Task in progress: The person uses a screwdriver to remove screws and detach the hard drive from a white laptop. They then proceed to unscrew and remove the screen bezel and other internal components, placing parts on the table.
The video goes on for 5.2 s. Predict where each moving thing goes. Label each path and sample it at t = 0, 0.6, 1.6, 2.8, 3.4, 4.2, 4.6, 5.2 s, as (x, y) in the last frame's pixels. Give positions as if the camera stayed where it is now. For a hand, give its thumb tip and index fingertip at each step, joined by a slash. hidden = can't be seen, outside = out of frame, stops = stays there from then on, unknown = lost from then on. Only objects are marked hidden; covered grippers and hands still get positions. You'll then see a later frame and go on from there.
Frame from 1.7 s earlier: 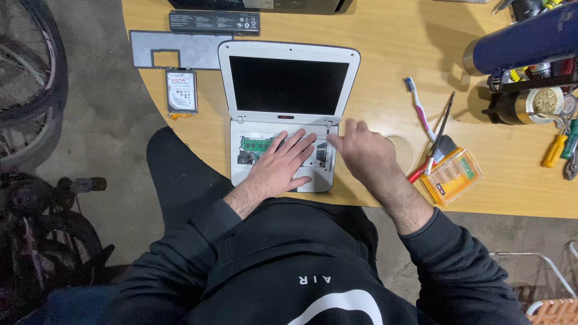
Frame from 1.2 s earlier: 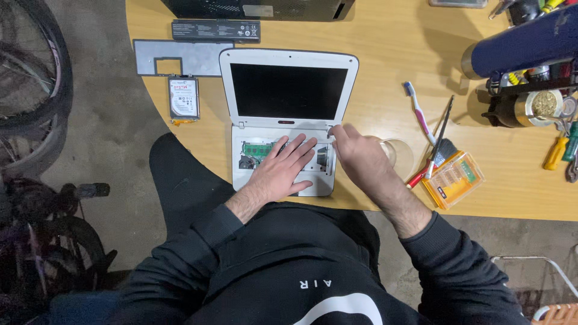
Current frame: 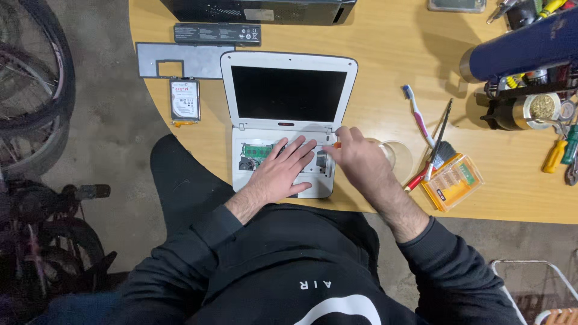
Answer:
small orange-handled screwdriver: (337, 144) (339, 144) (331, 171) (335, 199) (399, 189) (312, 180) (263, 147) (248, 141)
left hand: (312, 184)/(315, 152) (311, 185)/(315, 153) (303, 168)/(304, 156) (324, 199)/(311, 199) (309, 199)/(296, 196) (249, 164)/(235, 170) (234, 152)/(227, 139) (234, 150)/(227, 137)
right hand: (332, 150)/(336, 137) (340, 146)/(341, 143) (322, 171)/(330, 155) (319, 201)/(320, 201) (383, 185)/(383, 182) (312, 187)/(306, 175) (256, 150)/(257, 141) (244, 142)/(241, 135)

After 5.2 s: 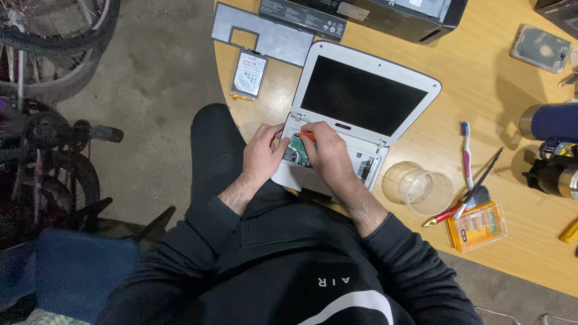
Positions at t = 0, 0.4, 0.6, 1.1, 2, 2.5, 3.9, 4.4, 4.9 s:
right hand: (303, 136)/(303, 128) (299, 136)/(298, 130) (296, 135)/(295, 131) (291, 131)/(290, 128) (300, 134)/(307, 135) (295, 134)/(304, 134) (299, 135)/(301, 133) (288, 141)/(292, 129) (300, 138)/(301, 133)

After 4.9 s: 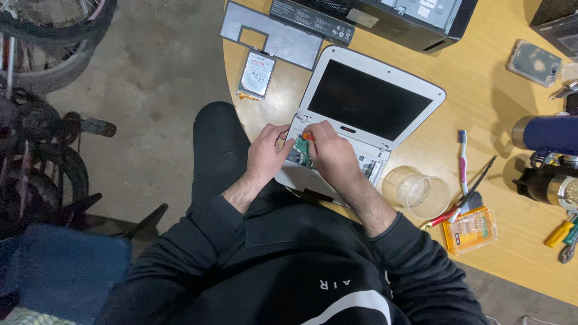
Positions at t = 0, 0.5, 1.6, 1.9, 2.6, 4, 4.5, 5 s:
small orange-handled screwdriver: (307, 136) (327, 147) (339, 182) (336, 187) (438, 211) hidden hidden hidden
left hand: (291, 140)/(288, 126) (292, 142)/(289, 124) (328, 181)/(325, 179) (335, 190)/(324, 189) (328, 189)/(318, 185) (323, 177)/(321, 176) stops
right hand: (307, 138)/(307, 133) (323, 149)/(322, 142) (323, 183)/(326, 173) (326, 187)/(327, 184) (421, 205)/(427, 205) (338, 183)/(338, 184) (335, 176)/(337, 172) (341, 177)/(336, 173)

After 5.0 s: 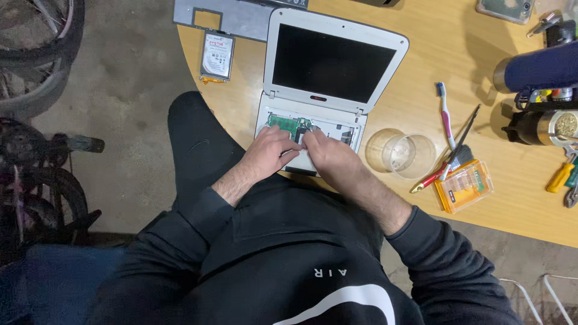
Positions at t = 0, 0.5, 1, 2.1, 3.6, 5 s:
right hand: (317, 146)/(311, 143) (312, 151)/(311, 145) (311, 146)/(326, 147) (310, 146)/(318, 145) (314, 152)/(308, 145) (312, 155)/(306, 145)

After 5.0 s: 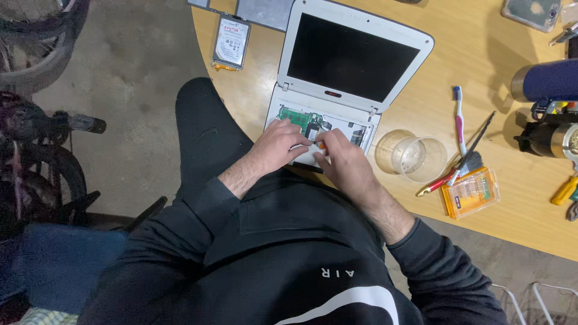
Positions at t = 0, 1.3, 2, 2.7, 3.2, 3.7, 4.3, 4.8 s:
small orange-handled screwdriver: (322, 145) (346, 145) (346, 144) (340, 157) (370, 172) (435, 183) (379, 155) (330, 152)
left hand: (309, 149)/(305, 146) (315, 149)/(313, 146) (313, 149)/(313, 146) (319, 151)/(319, 153) (331, 171)/(327, 166) (326, 164)/(322, 165) (317, 149)/(314, 154) (312, 139)/(314, 144)
right hand: (323, 152)/(317, 141) (331, 146)/(336, 140) (330, 144)/(336, 139) (321, 155)/(320, 147) (347, 173)/(350, 169) (425, 176)/(431, 173) (388, 145)/(366, 147) (325, 144)/(325, 140)

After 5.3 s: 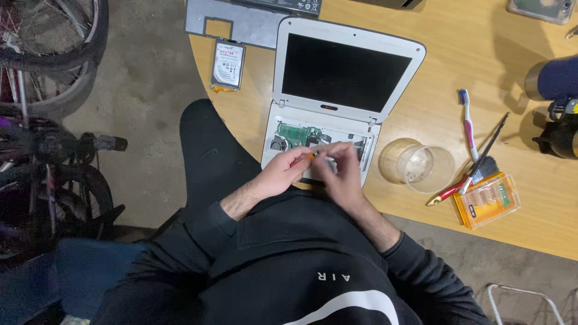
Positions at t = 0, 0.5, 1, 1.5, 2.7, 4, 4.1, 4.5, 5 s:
small orange-handled screwdriver: (307, 158) (292, 138) (288, 126) stops
left hand: (307, 160)/(317, 147) (300, 145)/(303, 138) (297, 129)/(297, 122) (296, 129)/(297, 124) (299, 126)/(294, 127) stops
right hand: (310, 165)/(317, 157) (314, 155)/(315, 149) (320, 142)/(319, 135) (321, 135)/(321, 133) stops

